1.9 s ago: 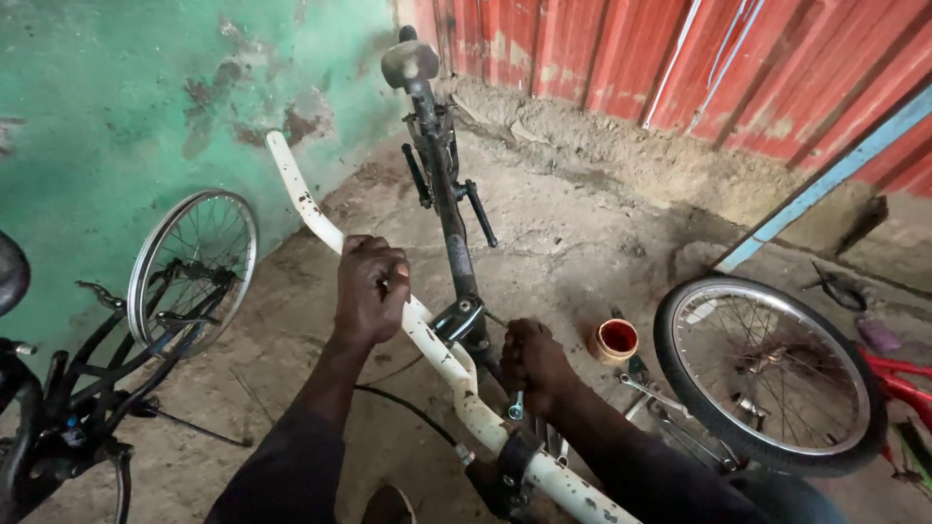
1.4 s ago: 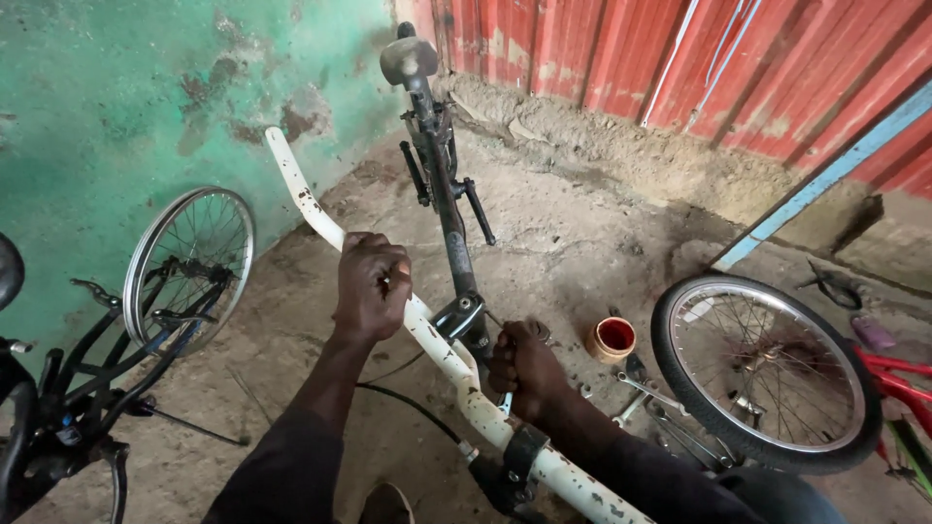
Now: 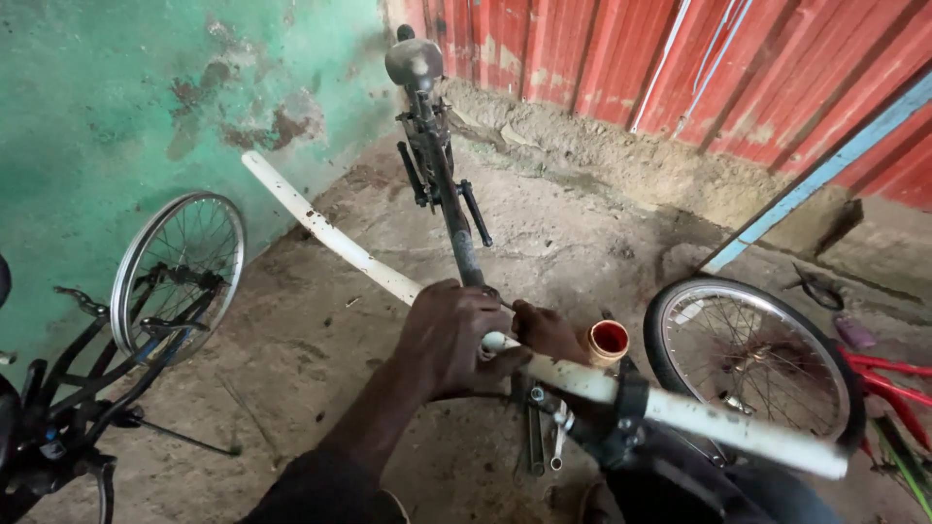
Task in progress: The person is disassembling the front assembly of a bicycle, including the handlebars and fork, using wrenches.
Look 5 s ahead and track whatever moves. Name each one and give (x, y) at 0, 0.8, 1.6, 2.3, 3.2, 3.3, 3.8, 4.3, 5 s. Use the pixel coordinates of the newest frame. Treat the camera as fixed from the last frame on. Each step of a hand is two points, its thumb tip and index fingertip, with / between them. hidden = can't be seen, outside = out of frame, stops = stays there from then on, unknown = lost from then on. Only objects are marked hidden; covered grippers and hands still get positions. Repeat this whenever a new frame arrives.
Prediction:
white handlebars on black bicycle frame: (495, 342) (505, 343) (521, 328) (491, 357) (457, 365) (453, 364) (464, 361) (468, 358) (478, 360)
folding hex key multi-tool: (513, 310) (518, 309) (563, 317) (561, 352) (531, 360) (536, 356) (520, 338) (542, 387) (533, 352)
left hand: (515, 355)/(493, 338) (536, 362)/(510, 336) (574, 359)/(520, 326) (498, 322)/(478, 336) (466, 311)/(443, 335) (463, 315)/(441, 338) (469, 321)/(450, 335) (467, 320)/(452, 330) (465, 323)/(461, 333)
right hand: (516, 334)/(518, 313) (519, 299)/(518, 320) (526, 318)/(533, 297) (546, 331)/(562, 360) (515, 363)/(525, 356) (519, 370)/(528, 349) (542, 368)/(538, 350) (529, 345)/(528, 369) (530, 367)/(539, 363)

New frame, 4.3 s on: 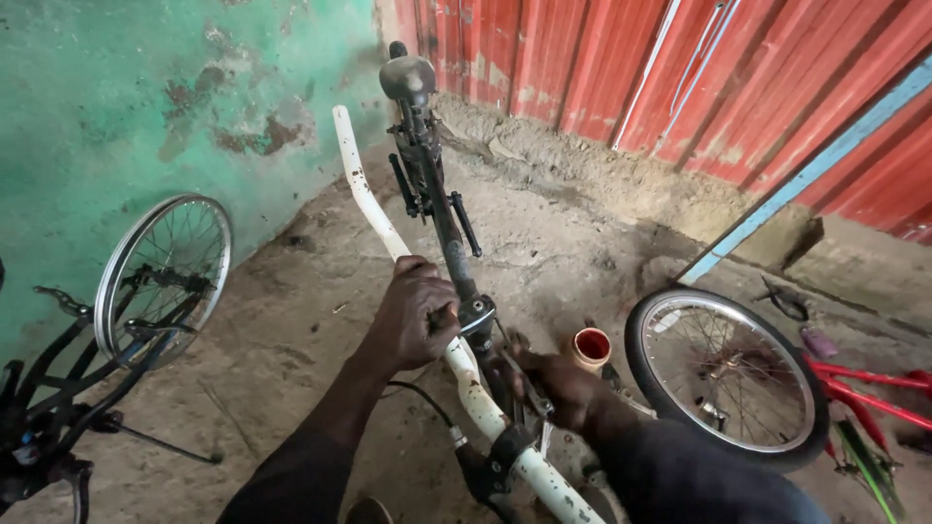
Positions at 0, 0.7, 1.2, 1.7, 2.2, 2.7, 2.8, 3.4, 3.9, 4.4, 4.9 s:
white handlebars on black bicycle frame: (457, 352) (466, 354) (466, 361) (458, 357) (432, 341) (409, 345) (403, 345) (406, 345) (408, 344) (401, 350) (399, 349)
folding hex key multi-tool: (527, 381) (517, 349) (516, 366) (524, 355) (525, 387) (491, 365) (483, 363) (488, 357) (511, 342) (474, 380) (502, 360)
left hand: (456, 316)/(441, 325) (454, 319)/(450, 328) (464, 315)/(446, 330) (457, 318)/(440, 329) (423, 261)/(405, 265) (390, 271)/(397, 273) (391, 270)/(391, 267) (395, 270)/(386, 264) (389, 269)/(395, 266) stops
right hand: (513, 341)/(513, 364) (515, 364)/(524, 360) (518, 347)/(506, 360) (514, 361)/(522, 348) (515, 348)/(503, 355) (495, 382)/(478, 368) (483, 360)/(481, 362) (498, 378)/(493, 341) (512, 321)/(500, 323) (451, 440)/(457, 420) (509, 381)/(508, 346)

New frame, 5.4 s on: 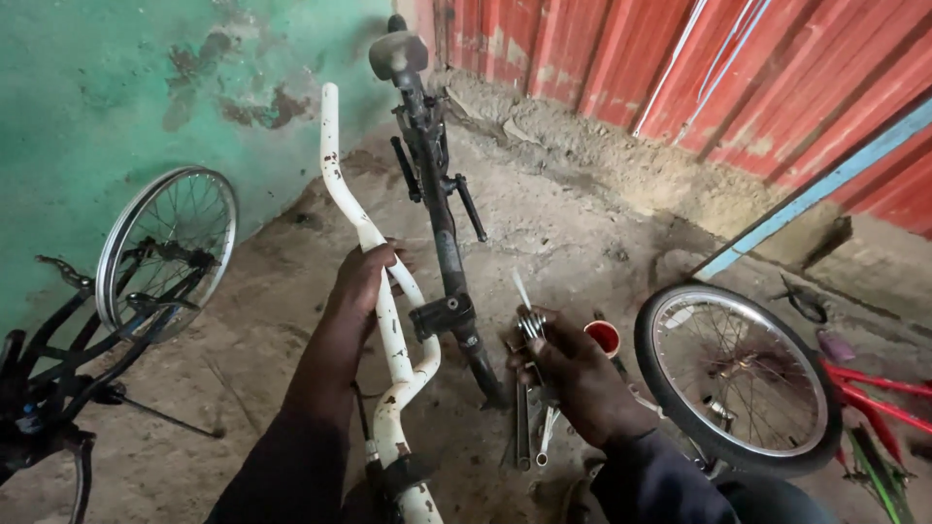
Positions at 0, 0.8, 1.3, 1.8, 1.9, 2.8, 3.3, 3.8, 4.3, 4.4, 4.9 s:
white handlebars on black bicycle frame: (392, 332) (412, 328) (420, 328) (421, 332) (421, 334) (432, 343) (433, 333) (439, 330) (439, 324) (438, 328) (435, 335)
folding hex key multi-tool: (533, 332) (502, 394) (496, 404) (485, 406) (491, 407) (507, 380) (497, 369) (505, 334) (533, 380) (523, 401) (505, 364)
left hand: (387, 257)/(397, 247) (408, 254)/(414, 246) (415, 251)/(420, 245) (414, 255)/(417, 248) (414, 254)/(419, 249) (418, 261)/(420, 259) (420, 254)/(422, 248) (423, 253)/(423, 246) (423, 246)/(426, 241) (422, 246)/(425, 240) (423, 258)/(426, 249)
right hand: (537, 343)/(520, 315) (519, 343)/(498, 355) (510, 341)/(511, 358) (503, 345)/(511, 357) (507, 334)/(511, 354) (503, 348)/(488, 346) (518, 341)/(507, 368) (543, 360)/(544, 354) (517, 356)/(499, 369) (512, 375)/(497, 381) (510, 364)/(491, 377)

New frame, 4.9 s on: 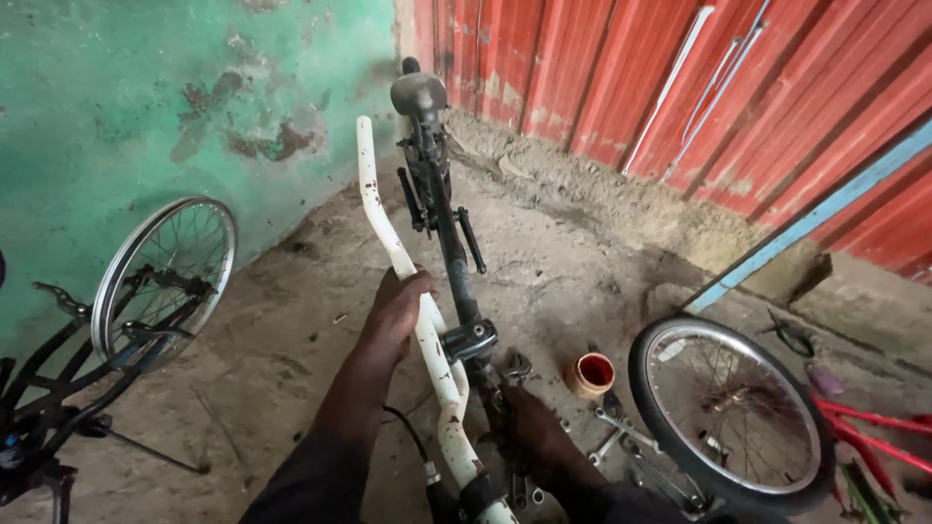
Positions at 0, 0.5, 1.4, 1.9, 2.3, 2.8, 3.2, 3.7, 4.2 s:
white handlebars on black bicycle frame: (435, 361) (422, 358) (429, 354) (432, 351) (433, 348) (439, 329) (444, 312) (441, 295) (427, 297)
folding hex key multi-tool: (502, 390) (510, 436) (497, 433) (505, 373) (507, 378) (508, 395) (479, 449) (461, 458) (460, 436)
left hand: (426, 286)/(429, 278) (418, 282)/(420, 274) (424, 278)/(427, 274) (424, 282)/(425, 272) (423, 276)/(427, 273) (470, 268)/(469, 271) (490, 259)/(475, 264) (460, 288)/(434, 299) (454, 290)/(423, 298)
right hand: (508, 390)/(490, 404) (522, 374)/(520, 393) (512, 370)/(502, 381) (502, 368)/(513, 354) (513, 403)/(504, 385) (497, 401)/(488, 399) (486, 404)/(480, 389) (476, 402)/(467, 379) (455, 424)/(449, 428)

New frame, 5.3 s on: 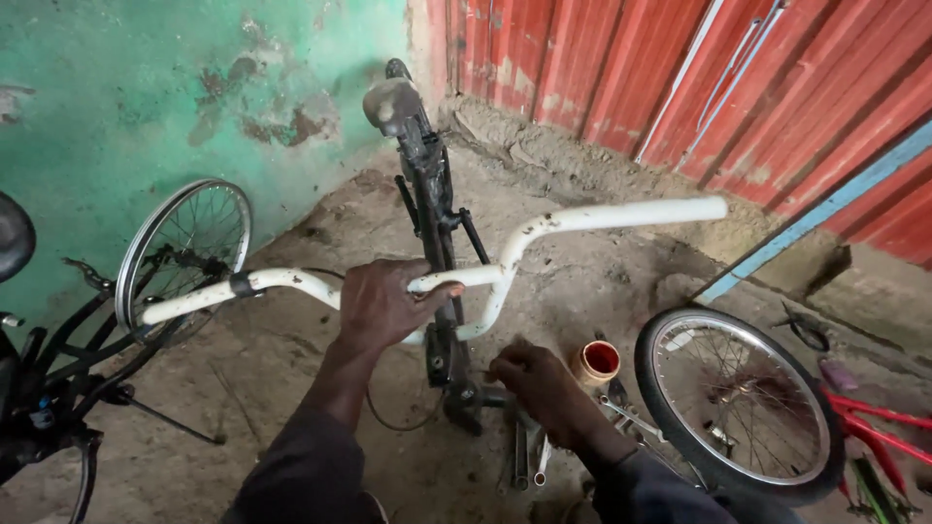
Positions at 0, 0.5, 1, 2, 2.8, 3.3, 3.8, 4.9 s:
white handlebars on black bicycle frame: (422, 284) (422, 274) (447, 279) (459, 268) stops
folding hex key multi-tool: (498, 380) (521, 410) (513, 379) (555, 363) (554, 346) (549, 342) (542, 350) (549, 334)
left hand: (458, 287)/(424, 270) (466, 284)/(433, 261) (491, 281)/(463, 262) (503, 263)/(463, 250) (496, 278)/(464, 277) (500, 267)/(456, 265) (486, 270)/(457, 264) (491, 270)/(462, 262)
right hand: (495, 366)/(494, 382) (503, 408)/(497, 389) (514, 369)/(519, 384) (537, 370)/(535, 378) (537, 329)/(529, 345) (539, 358)/(538, 344) (568, 330)/(565, 331) (567, 305)/(558, 309)

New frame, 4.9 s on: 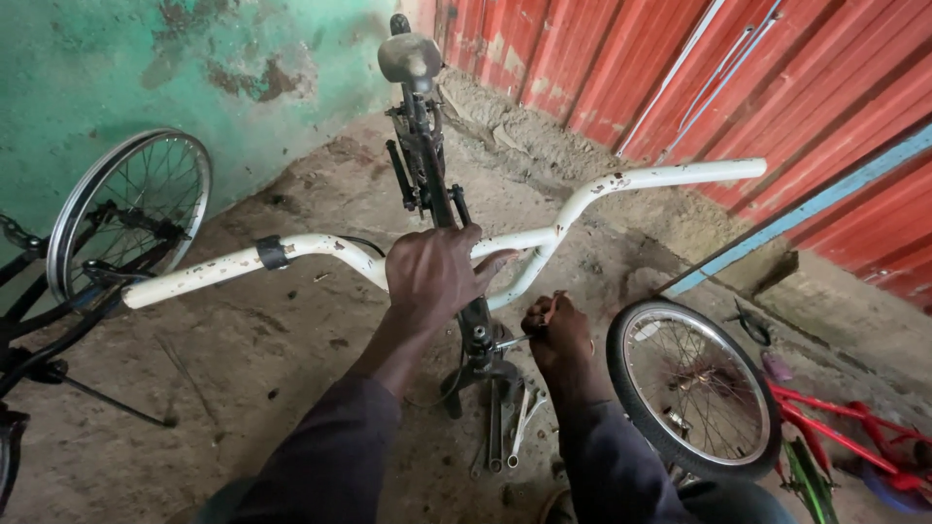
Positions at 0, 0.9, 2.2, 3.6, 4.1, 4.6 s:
folding hex key multi-tool: (540, 320) (528, 335) (538, 314) (560, 293) (529, 286) (544, 354)
left hand: (501, 252)/(467, 241) (510, 257)/(475, 243) (502, 251)/(460, 234) (520, 285)/(502, 247) (498, 279)/(494, 275) (482, 257)/(469, 236)
right hand: (561, 292)/(552, 296) (532, 292)/(524, 299) (553, 291)/(534, 288) (598, 318)/(597, 318) (521, 288)/(529, 264) (525, 334)/(521, 331)

